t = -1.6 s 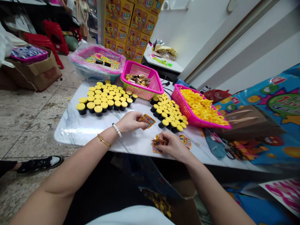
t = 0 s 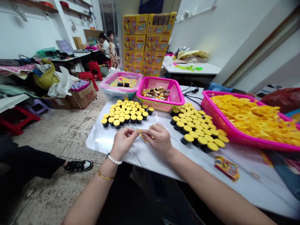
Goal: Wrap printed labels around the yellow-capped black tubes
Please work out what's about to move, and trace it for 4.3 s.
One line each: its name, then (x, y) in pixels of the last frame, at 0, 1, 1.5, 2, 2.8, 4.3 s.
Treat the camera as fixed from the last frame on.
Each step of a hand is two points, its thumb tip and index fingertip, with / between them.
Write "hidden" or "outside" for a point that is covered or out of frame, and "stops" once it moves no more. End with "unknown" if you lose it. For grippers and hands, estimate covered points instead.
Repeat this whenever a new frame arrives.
orange printed sleeve label: (140, 132) (133, 136) (131, 134) (129, 136) (96, 145) (101, 133)
yellow-capped black tube: hidden (104, 122) (104, 122) (104, 122) (105, 123) (107, 130)
left hand: (140, 131)/(137, 134) (132, 128)/(131, 131) (126, 134)/(127, 136) (127, 136)/(127, 135) (96, 141)/(98, 142) (101, 131)/(100, 134)
right hand: (141, 133)/(140, 134) (135, 130)/(137, 135) (134, 130)/(139, 139) (131, 134)/(136, 141) (104, 125)/(101, 122) (110, 133)/(103, 131)

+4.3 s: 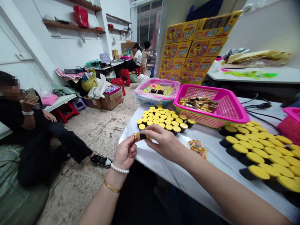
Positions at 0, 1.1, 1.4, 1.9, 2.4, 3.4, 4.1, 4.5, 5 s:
orange printed sleeve label: (136, 137) (138, 139) (135, 143) (137, 140) (138, 138) (187, 106) hidden hidden hidden
yellow-capped black tube: (144, 136) (145, 139) (141, 142) (141, 140) (140, 137) (189, 106) hidden hidden hidden
orange printed sleeve label: hidden hidden hidden hidden hidden (165, 152) (154, 146) (147, 148) (139, 148)
left hand: (136, 134)/(134, 137) (137, 137)/(134, 141) (139, 144)/(138, 137) (143, 137)/(143, 136) (140, 138)/(139, 137) (144, 139)/(147, 142) (154, 146)/(154, 148) (141, 144)/(141, 145) (135, 147)/(134, 148)
right hand: (147, 139)/(140, 135) (143, 142)/(142, 136) (142, 146)/(136, 138) (146, 143)/(143, 138) (143, 141)/(144, 136) (187, 116)/(185, 113) (157, 149)/(157, 149) (146, 142)/(153, 154) (141, 146)/(146, 157)

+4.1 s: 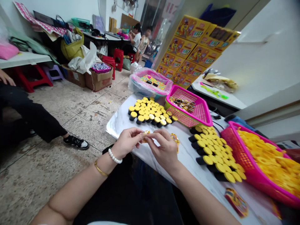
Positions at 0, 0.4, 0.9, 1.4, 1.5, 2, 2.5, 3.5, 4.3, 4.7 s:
orange printed sleeve label: (147, 134) (139, 134) (132, 134) (128, 133) (128, 133) (126, 138) (123, 131) (121, 135) (124, 139) (126, 143)
left hand: (148, 134)/(145, 135) (135, 130)/(134, 131) (129, 132)/(126, 133) (127, 135)/(125, 135) (127, 136)/(125, 135) (125, 136)/(123, 134) (119, 134)/(118, 134) (118, 136)/(115, 135) (124, 137)/(120, 138) (123, 140)/(119, 143)
right hand: (148, 137)/(148, 137) (140, 129)/(143, 141) (134, 132)/(136, 143) (129, 133)/(130, 139) (128, 134)/(130, 140) (126, 138)/(124, 141) (122, 132)/(124, 137) (121, 136)/(123, 141) (121, 140)/(125, 147) (140, 118)/(140, 118)

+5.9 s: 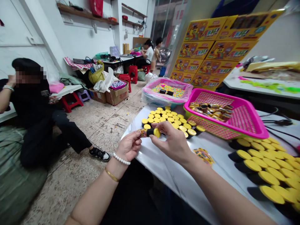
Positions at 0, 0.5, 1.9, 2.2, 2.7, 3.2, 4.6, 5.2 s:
orange printed sleeve label: (143, 133) (143, 135) (140, 142) (145, 141) (146, 140) hidden hidden hidden
yellow-capped black tube: (154, 133) (151, 133) (143, 143) (147, 143) (147, 141) hidden hidden hidden
orange printed sleeve label: hidden hidden hidden hidden hidden (186, 158) (185, 160) (161, 170)
yellow-capped black tube: hidden hidden hidden hidden hidden (147, 128) (160, 149) (160, 149)
left hand: (142, 131)/(142, 132) (142, 132)/(142, 135) (145, 138)/(144, 137) (141, 135)/(144, 141) (145, 127)/(149, 141) (154, 130)/(147, 127) (167, 164)/(166, 167) (167, 168)/(167, 172)
right hand: (151, 135)/(156, 130) (148, 135)/(154, 132) (147, 145)/(144, 131) (152, 143)/(151, 139) (146, 143)/(144, 141) (183, 120)/(184, 124) (190, 156)/(192, 160) (169, 176)/(169, 172)

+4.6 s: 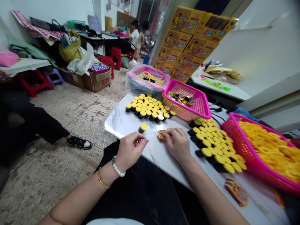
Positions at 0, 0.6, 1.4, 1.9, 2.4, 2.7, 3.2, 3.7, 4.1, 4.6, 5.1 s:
orange printed sleeve label: (161, 136) (144, 143) (134, 140) (134, 129) (137, 129) (137, 128) (137, 127) (138, 128) (138, 128) (138, 125) (142, 126)
yellow-capped black tube: (143, 128) (143, 128) (143, 128) (145, 131) (157, 126) (148, 130) (151, 129) (148, 129) (149, 130) (143, 127) (144, 127)
left hand: (148, 139)/(146, 142) (148, 142)/(148, 146) (135, 135)/(133, 138) (134, 126)/(133, 129) (138, 125)/(135, 129) (137, 124)/(136, 127) (138, 124)/(135, 127) (137, 126)/(136, 127) (139, 125)/(137, 128) (146, 131)/(143, 123) (148, 131)/(149, 124)
right hand: (164, 133)/(165, 136) (149, 148)/(149, 145) (145, 130)/(145, 127) (146, 132)/(146, 127) (155, 127)/(156, 124) (146, 132)/(151, 128) (148, 130)/(154, 127) (146, 131)/(151, 127) (147, 134)/(148, 127) (148, 132)/(144, 123) (147, 127)/(147, 120)

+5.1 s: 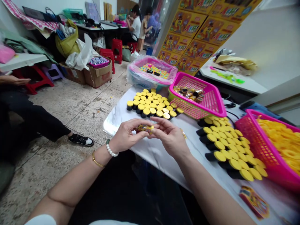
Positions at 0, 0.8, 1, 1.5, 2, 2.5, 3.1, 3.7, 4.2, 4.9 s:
orange printed sleeve label: (144, 129) (143, 125) (143, 127) (144, 127) (144, 130) (144, 135) (144, 132) (185, 94) hidden hidden
yellow-capped black tube: (147, 129) (146, 126) (145, 127) (146, 128) (147, 131) (145, 136) (145, 133) (187, 94) hidden hidden
yellow-capped black tube: (130, 105) (130, 105) (130, 105) (130, 105) (130, 105) (130, 105) (130, 105) (130, 105) (130, 105) (139, 127)
orange printed sleeve label: hidden hidden hidden hidden hidden hidden hidden (171, 139) (168, 136) (157, 125)
left hand: (152, 135)/(153, 125) (150, 125)/(147, 124) (149, 131)/(148, 126) (150, 126)/(146, 125) (149, 127)/(146, 127) (145, 124)/(144, 125) (147, 120)/(144, 134) (152, 123)/(147, 125) (133, 108)/(126, 99) (138, 126)/(134, 120)
right hand: (151, 129)/(150, 120) (148, 133)/(152, 125) (150, 126)/(150, 129) (150, 128)/(148, 127) (150, 127)/(144, 124) (144, 139)/(145, 130) (146, 133)/(146, 128) (186, 96)/(190, 91) (166, 136)/(166, 139) (157, 134)/(158, 125)

